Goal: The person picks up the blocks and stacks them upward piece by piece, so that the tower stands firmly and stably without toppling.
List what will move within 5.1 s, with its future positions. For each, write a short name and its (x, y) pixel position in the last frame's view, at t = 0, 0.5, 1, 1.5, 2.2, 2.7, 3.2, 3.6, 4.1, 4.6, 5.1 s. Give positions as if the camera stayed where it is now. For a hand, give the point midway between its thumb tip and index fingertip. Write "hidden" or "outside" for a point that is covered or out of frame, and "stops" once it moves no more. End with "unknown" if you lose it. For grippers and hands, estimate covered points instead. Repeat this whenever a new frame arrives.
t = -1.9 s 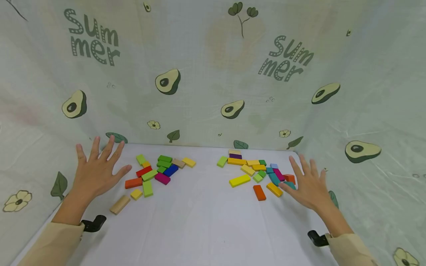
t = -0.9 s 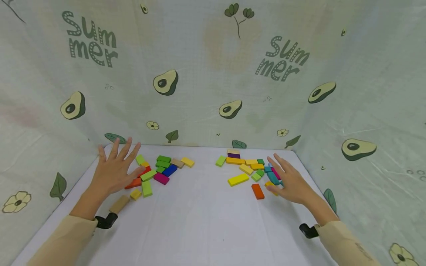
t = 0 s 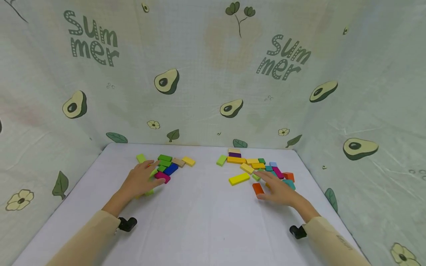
magenta block: (163, 177) (163, 176) (165, 179) (165, 180) (169, 183) (176, 188) (185, 192) (190, 192) (196, 192) (200, 191) (200, 191)
red-orange block: (258, 190) (259, 190) (259, 192) (258, 190) (256, 191) (246, 192) (234, 192) (227, 192) (217, 192) (210, 191) (208, 191)
left hand: (160, 172) (165, 177) (165, 182) (167, 184) (170, 187) (178, 191) (187, 196) (193, 196) (199, 196) (203, 194) (203, 194)
right hand: (257, 186) (256, 191) (259, 195) (259, 194) (257, 194) (245, 195) (233, 196) (226, 195) (216, 195) (209, 193) (206, 193)

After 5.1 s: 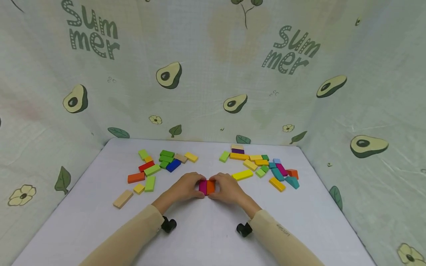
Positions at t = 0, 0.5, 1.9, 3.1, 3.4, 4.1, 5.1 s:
pale yellow block: (250, 165) (250, 165) (250, 164) (252, 167) (253, 169) (244, 185) (225, 187)
right hand: (209, 190) (209, 190) (251, 166) (252, 169) (253, 171) (244, 187) (223, 191)

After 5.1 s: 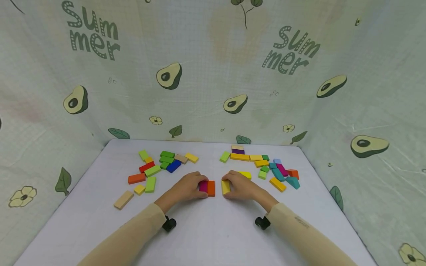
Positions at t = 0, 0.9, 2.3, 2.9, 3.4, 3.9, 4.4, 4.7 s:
pale yellow block: (226, 188) (218, 187) stops
golden yellow block: (278, 185) (278, 185) (278, 185) (278, 185) (277, 184) (273, 187) (252, 188) (237, 187)
right hand: (224, 191) (214, 192) (221, 184) (270, 181) (275, 186) (273, 191) (251, 191) (236, 189)

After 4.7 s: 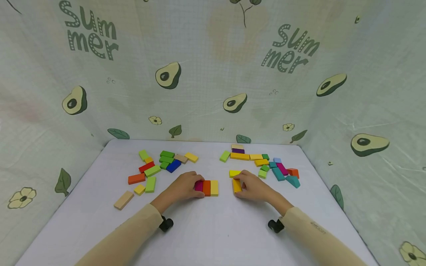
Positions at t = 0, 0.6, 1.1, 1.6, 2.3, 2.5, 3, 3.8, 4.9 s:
golden yellow block: (237, 186) (224, 187) (223, 187) (221, 187) (218, 186) stops
light green block: (225, 156) (225, 156) (225, 156) (225, 156) (225, 156) (225, 156) (225, 156) (223, 158) (219, 169)
right hand: (236, 189) (222, 189) (220, 190) (218, 190) (214, 191) (213, 191) (225, 172) (225, 160) (220, 171)

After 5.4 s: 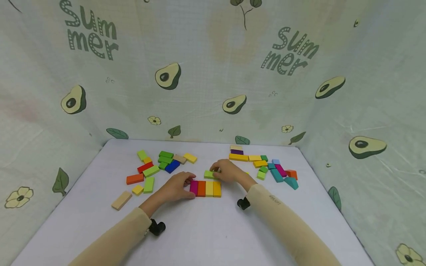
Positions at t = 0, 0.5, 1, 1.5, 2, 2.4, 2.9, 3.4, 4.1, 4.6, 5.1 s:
light green block: (210, 174) (203, 176) (198, 177) stops
right hand: (212, 174) (205, 176) (202, 177) (200, 178) (199, 178) (199, 178) (203, 177) (237, 167) (259, 166) (257, 167) (254, 167)

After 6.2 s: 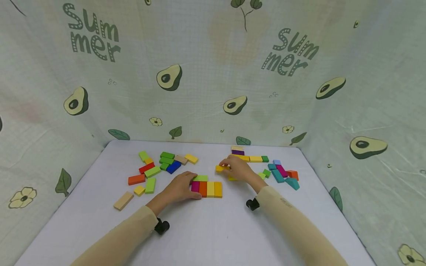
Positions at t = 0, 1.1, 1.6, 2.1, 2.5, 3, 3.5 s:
golden yellow block: (221, 168) (215, 178) stops
right hand: (222, 171) (215, 179) (212, 181) (212, 190) (212, 189) (212, 189) (230, 176)

